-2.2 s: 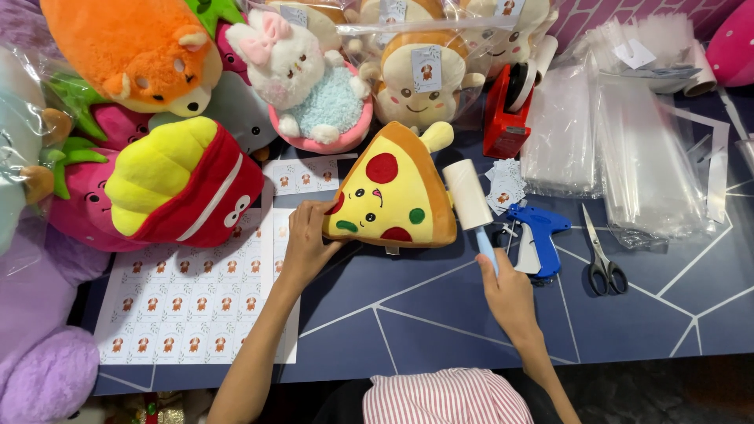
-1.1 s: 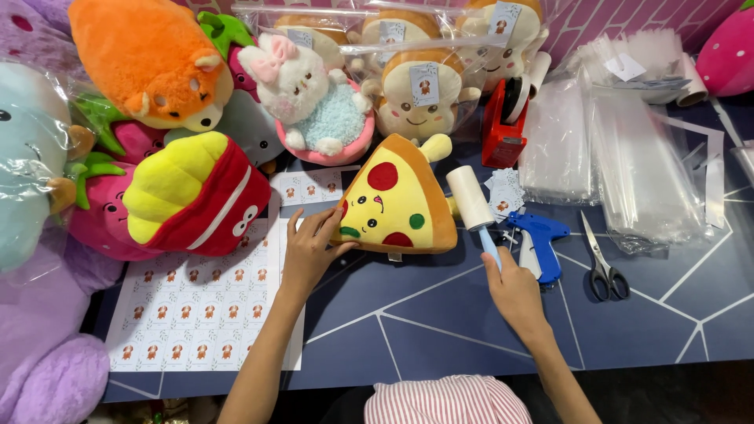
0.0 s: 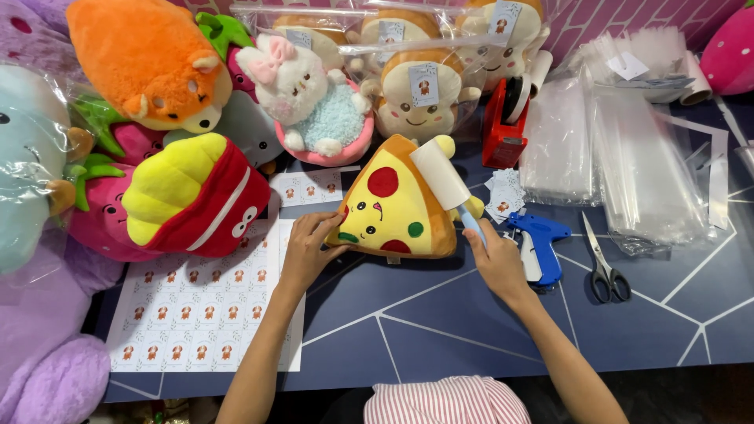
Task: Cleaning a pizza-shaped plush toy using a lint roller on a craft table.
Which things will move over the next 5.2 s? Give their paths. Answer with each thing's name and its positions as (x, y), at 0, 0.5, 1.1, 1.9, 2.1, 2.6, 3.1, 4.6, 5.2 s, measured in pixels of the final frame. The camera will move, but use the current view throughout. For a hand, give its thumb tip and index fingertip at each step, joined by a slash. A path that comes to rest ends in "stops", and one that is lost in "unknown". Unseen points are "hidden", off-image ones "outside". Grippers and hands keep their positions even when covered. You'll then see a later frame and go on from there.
white lint roller with blue handle: (448, 185) (463, 176) (460, 179) (469, 177) (448, 197) (442, 222) (426, 239) (435, 235) (435, 235)
right hand: (467, 230)/(467, 236) (477, 221)/(475, 233) (475, 227)/(473, 238) (481, 221)/(478, 235) (470, 244)/(467, 255) (462, 271)/(460, 277) (444, 289)/(451, 284) stops

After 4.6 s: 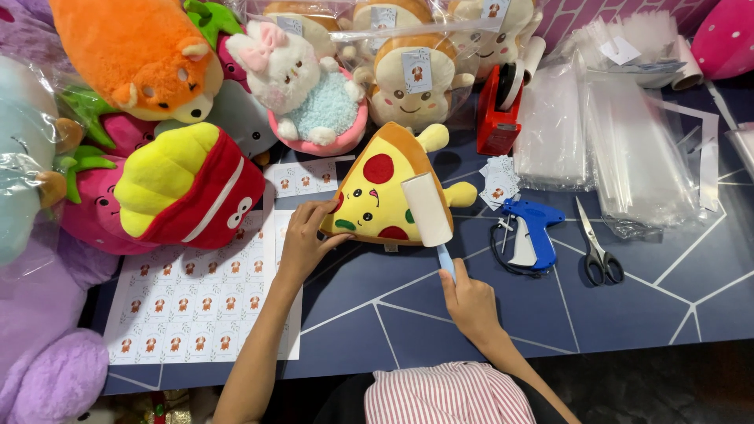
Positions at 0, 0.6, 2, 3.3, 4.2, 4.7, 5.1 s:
white lint roller with blue handle: (431, 221) (431, 222) (460, 212) (434, 220) (452, 170) stops
right hand: (442, 273)/(450, 270) (443, 271)/(451, 267) (463, 265)/(473, 260) (458, 268)/(463, 266) (467, 214)/(471, 225) (468, 208)/(474, 222) (469, 211)/(475, 218)

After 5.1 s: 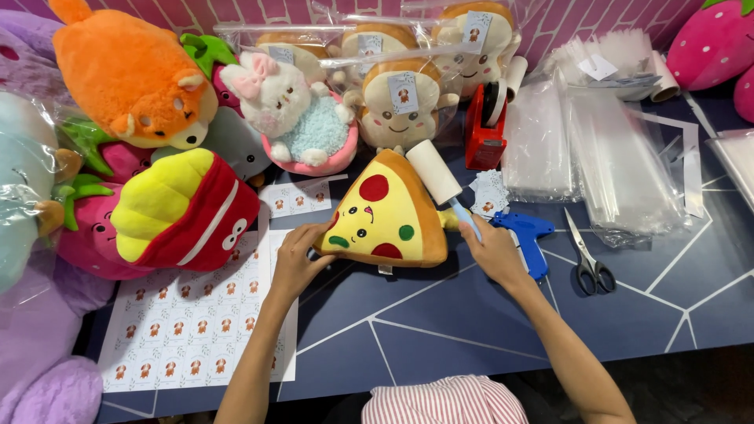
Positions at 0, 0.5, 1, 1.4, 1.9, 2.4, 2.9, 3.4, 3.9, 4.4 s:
white lint roller with blue handle: (441, 183) (450, 181) (449, 184) (448, 183) (439, 186) (419, 202) (436, 186) (441, 185) (442, 185) (449, 185)
right hand: (458, 223)/(466, 230) (465, 219)/(469, 228) (461, 224)/(468, 237) (460, 225)/(469, 229) (451, 233)/(462, 235) (444, 240)/(453, 242) (454, 232)/(460, 231) (454, 228)/(460, 235) (453, 231)/(463, 239) (460, 229)/(468, 239)

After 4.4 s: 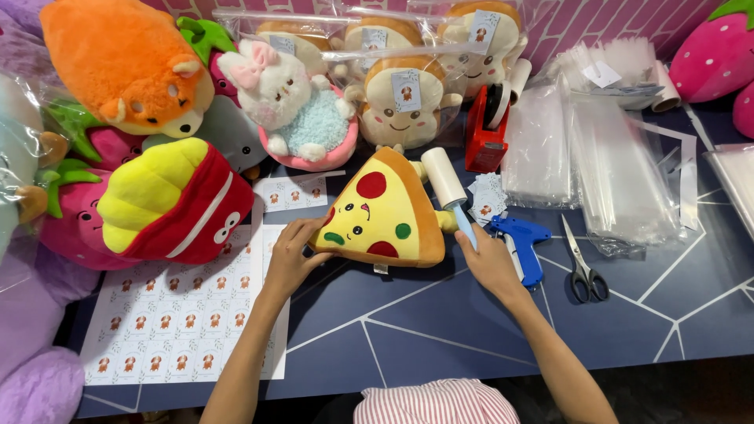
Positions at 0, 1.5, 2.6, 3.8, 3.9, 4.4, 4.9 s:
white lint roller with blue handle: (448, 188) (445, 193) (445, 193) (443, 216) (434, 224) stops
right hand: (457, 234)/(464, 244) (456, 232)/(462, 246) (459, 232)/(465, 244) (460, 265)/(458, 281) (450, 275)/(450, 286) (447, 281)/(449, 282) (444, 283)/(454, 277)

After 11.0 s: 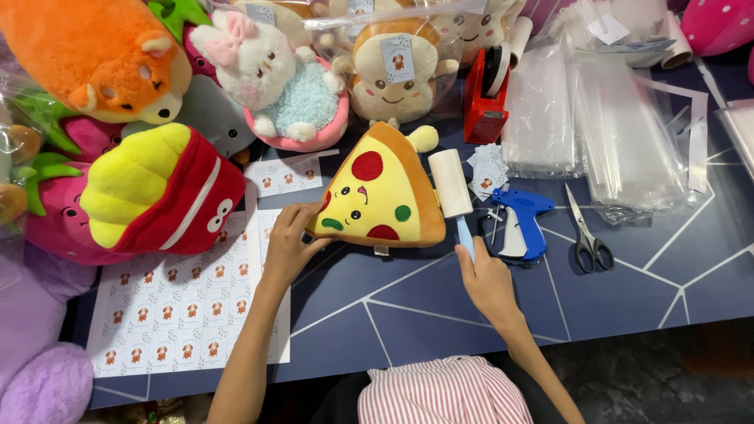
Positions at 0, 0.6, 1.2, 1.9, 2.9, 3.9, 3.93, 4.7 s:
white lint roller with blue handle: (452, 194) (454, 196) (458, 196) (446, 197) (453, 196) (459, 195) (457, 195) (405, 214)
right hand: (458, 247)/(467, 247) (459, 248)/(470, 248) (464, 246)/(476, 245) (454, 251)/(463, 249) (458, 249)/(468, 249) (463, 247)/(473, 245) (462, 247)/(472, 246) (427, 270)/(437, 265)

